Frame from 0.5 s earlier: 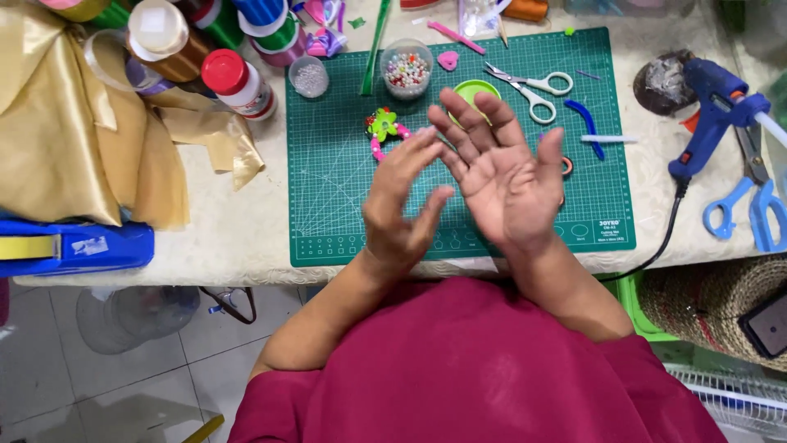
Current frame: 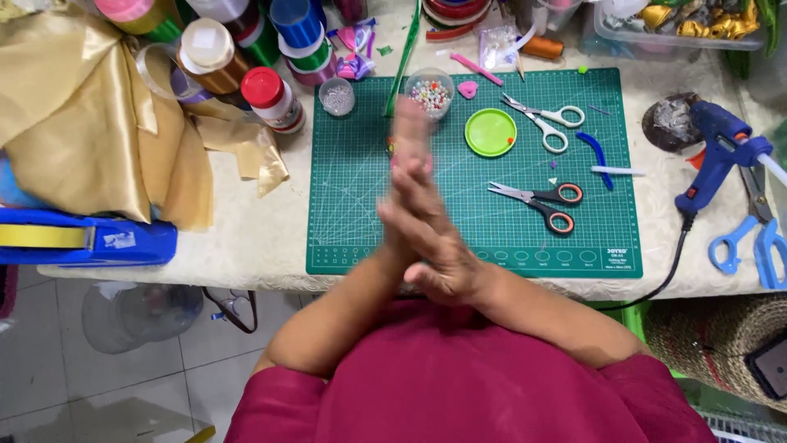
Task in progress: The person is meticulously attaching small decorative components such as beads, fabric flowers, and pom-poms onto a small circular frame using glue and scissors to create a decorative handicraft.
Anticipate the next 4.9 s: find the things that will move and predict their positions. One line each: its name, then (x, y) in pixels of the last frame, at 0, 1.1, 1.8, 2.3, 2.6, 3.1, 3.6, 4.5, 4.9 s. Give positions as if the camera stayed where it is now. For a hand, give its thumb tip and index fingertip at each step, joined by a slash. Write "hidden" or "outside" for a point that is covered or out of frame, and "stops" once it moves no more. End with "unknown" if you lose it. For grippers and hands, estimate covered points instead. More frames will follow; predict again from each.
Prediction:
pink beaded ring ornament with green flower: (408, 158) (408, 158) (408, 159) (424, 151) (437, 107) outside outside outside outside
left hand: (439, 181)/(411, 111) (376, 157)/(373, 133) (384, 143)/(385, 140) (417, 105)/(420, 91) (467, 38)/(475, 27) outside outside outside outside/(536, 1)
right hand: (408, 280)/(380, 202) (405, 204)/(423, 136) (407, 185)/(417, 128) (418, 174)/(445, 115) (443, 139)/(506, 44) outside outside outside outside

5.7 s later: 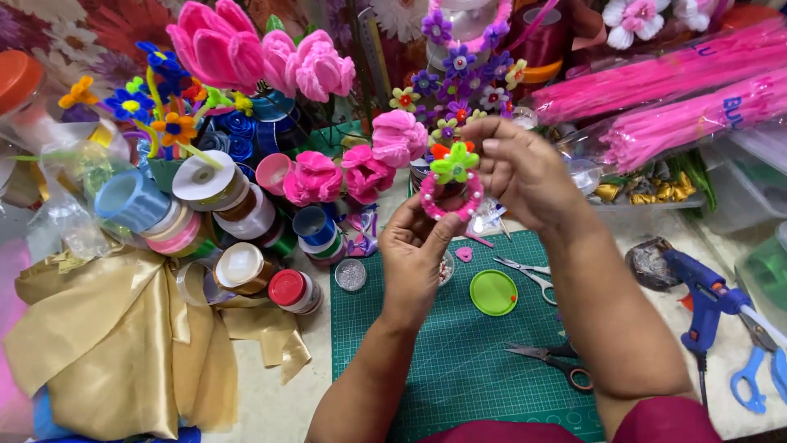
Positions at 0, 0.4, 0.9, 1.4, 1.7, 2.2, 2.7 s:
pink beaded ring ornament with green flower: (451, 186) (442, 185) (481, 72) outside outside (469, 6) (469, 9)
left hand: (461, 213)/(445, 180) (456, 208)/(441, 179) (425, 226)/(399, 178) (364, 310)/(342, 242) (359, 321)/(341, 251) (365, 323)/(342, 252) (359, 328)/(338, 257)
right hand: (486, 147)/(468, 132) (461, 179)/(457, 165) (504, 76)/(499, 66) outside outside outside (484, 7)/outside

